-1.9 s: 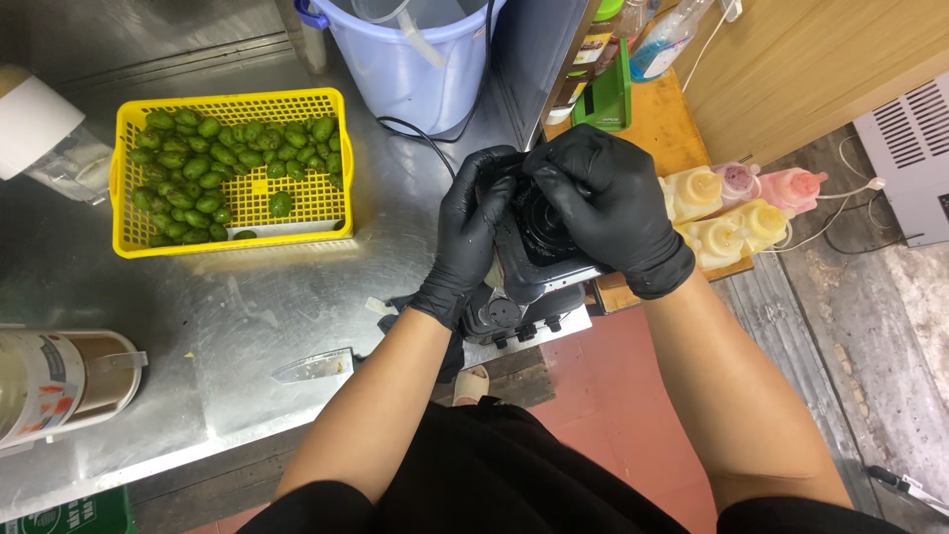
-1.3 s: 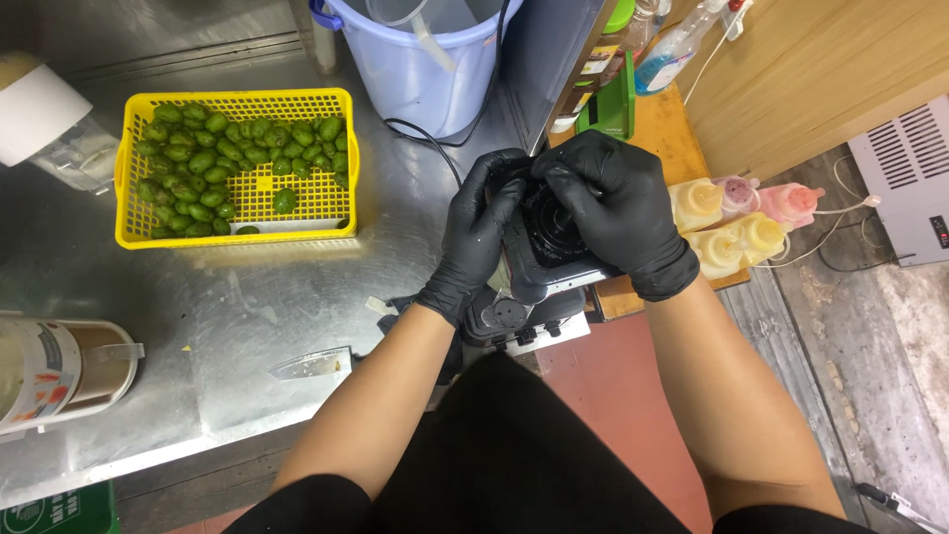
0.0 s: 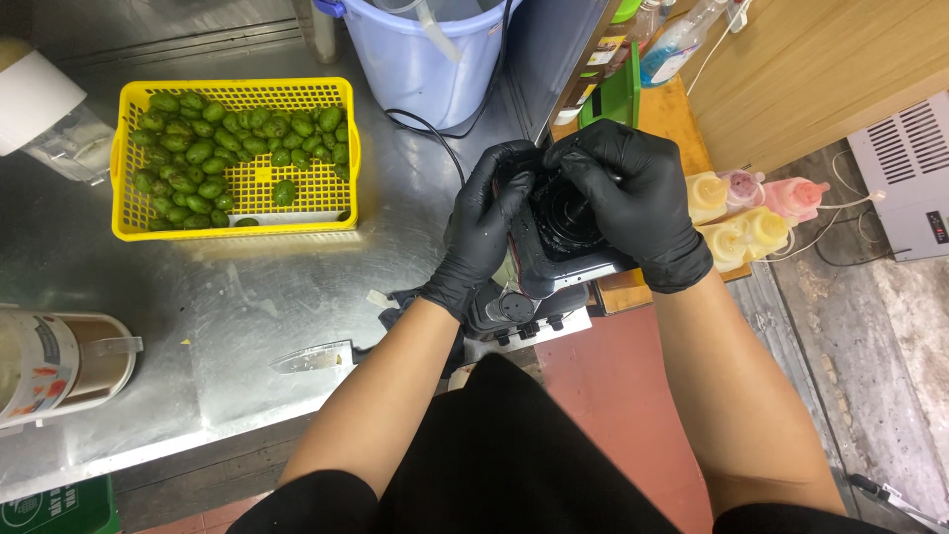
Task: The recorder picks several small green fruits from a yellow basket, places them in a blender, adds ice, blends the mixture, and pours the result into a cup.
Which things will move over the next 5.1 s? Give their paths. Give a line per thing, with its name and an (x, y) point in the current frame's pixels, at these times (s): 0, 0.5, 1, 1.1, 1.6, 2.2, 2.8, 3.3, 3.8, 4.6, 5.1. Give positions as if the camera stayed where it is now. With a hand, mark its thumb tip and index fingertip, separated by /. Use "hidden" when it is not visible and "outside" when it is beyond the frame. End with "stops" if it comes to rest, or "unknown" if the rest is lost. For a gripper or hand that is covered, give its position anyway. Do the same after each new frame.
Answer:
right hand: (574, 164)/(560, 159) (574, 163)/(558, 159) (575, 160)/(558, 158) (576, 161)/(558, 159) (576, 161)/(561, 158) (576, 161)/(560, 158) (571, 161)/(564, 161) (561, 167)/(559, 165) (558, 167)/(555, 162) (545, 187)/(547, 150) (558, 170)/(547, 155)

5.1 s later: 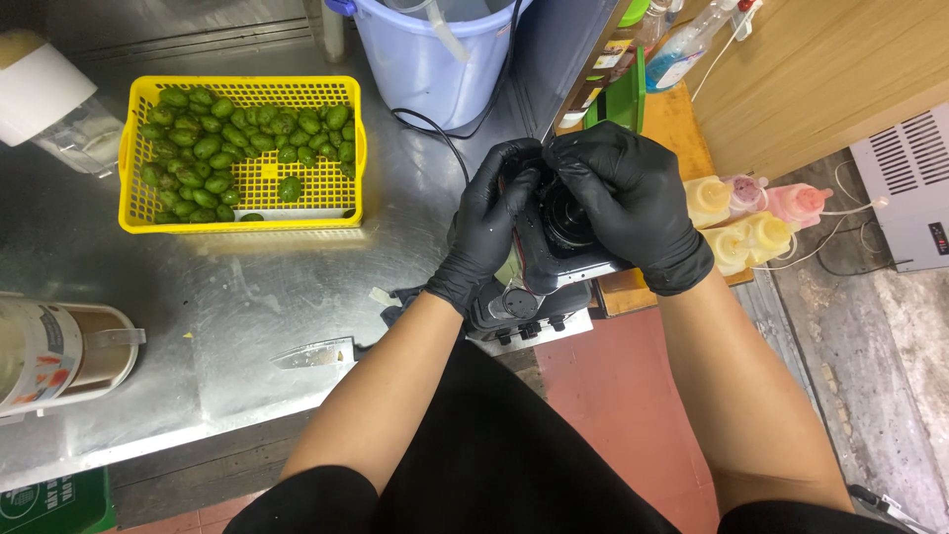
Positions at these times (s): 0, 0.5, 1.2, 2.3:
black and red blender lid with tamper: (568, 218) (565, 217) (568, 219) (545, 193)

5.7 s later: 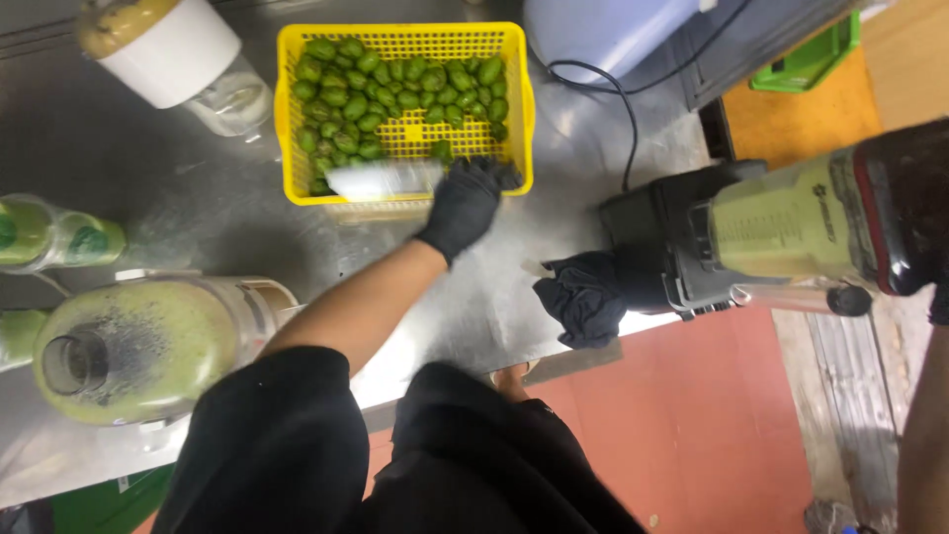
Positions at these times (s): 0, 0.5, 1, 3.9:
kitchen knife with black handle: (408, 179) (408, 117) stops
dark cleaning cloth: (583, 298) (587, 311) (540, 233) (553, 325)
left hand: (495, 198)/(508, 178) (597, 285)/(593, 274) (583, 247)/(582, 220) (474, 319)/(454, 317)

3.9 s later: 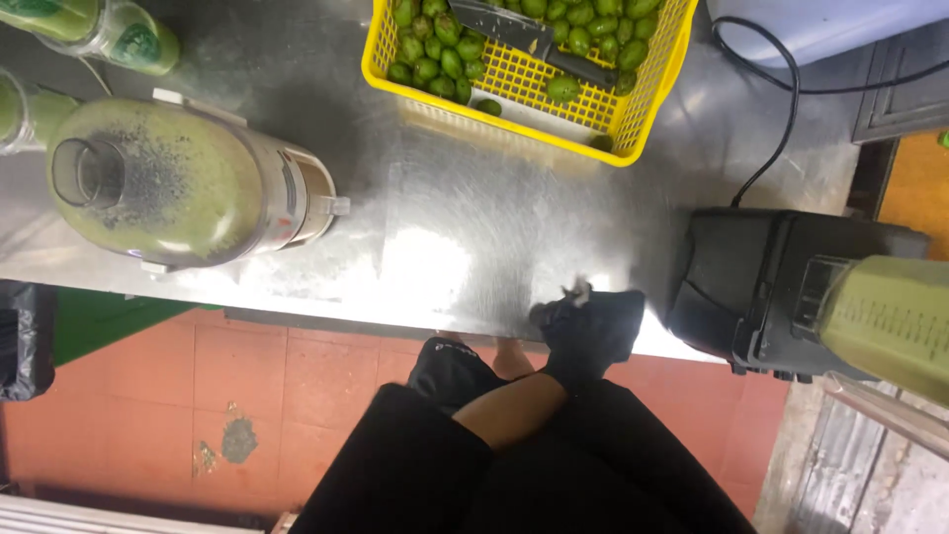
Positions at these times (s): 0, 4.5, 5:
dark cleaning cloth: (596, 322) (49, 262) (49, 262)
left hand: (520, 290)/(500, 282) (148, 182)/(52, 120) (316, 217)/(283, 182)

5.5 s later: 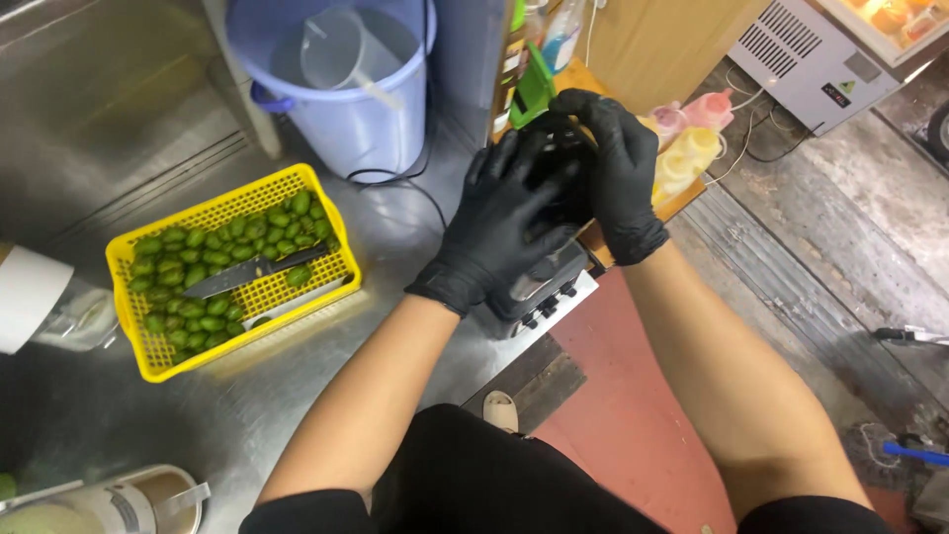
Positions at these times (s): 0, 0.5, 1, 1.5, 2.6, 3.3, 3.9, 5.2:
clear blender jar: (552, 260) (552, 260) (552, 260) (552, 260) (554, 237) (292, 340) (44, 462) (28, 419)
black and red blender lid with tamper: (558, 171) (581, 165) (594, 168) (592, 173) (574, 164) (230, 343) outside outside
left hand: (567, 228)/(572, 165) (582, 218)/(603, 151) (594, 226)/(614, 155) (595, 227)/(612, 160) (599, 201)/(603, 137) (388, 389)/(230, 314) outside outside
right hand: (608, 107)/(577, 102) (571, 321)/(558, 324) (543, 326)/(528, 330) (541, 328)/(528, 331) (526, 262)/(532, 233) (355, 378)/(342, 326) (52, 497)/(44, 466) outside

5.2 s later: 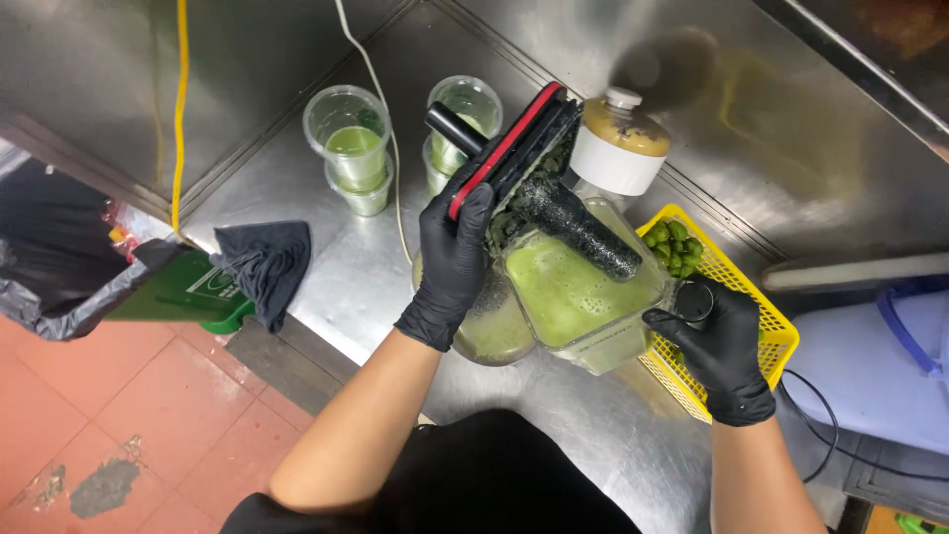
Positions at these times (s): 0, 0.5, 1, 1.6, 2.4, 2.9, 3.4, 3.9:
clear blender jar: (590, 289) (586, 281) (580, 279) (578, 276) (583, 279) (578, 279) stops
black and red blender lid with tamper: (515, 160) (502, 157) (495, 155) (500, 159) (534, 186) (527, 183) (536, 197) (501, 175)
left hand: (486, 189)/(494, 154) (480, 187)/(483, 153) (469, 186)/(476, 157) (469, 189)/(477, 164) (516, 237)/(514, 161) (505, 236)/(506, 158) (517, 249)/(519, 167) (472, 227)/(479, 165)
right hand: (652, 320)/(669, 298) (649, 302)/(668, 290) (641, 298)/(666, 290) (638, 291)/(665, 284) (633, 289)/(653, 275) (632, 287)/(654, 272) (626, 288)/(646, 267) (626, 288)/(641, 264)

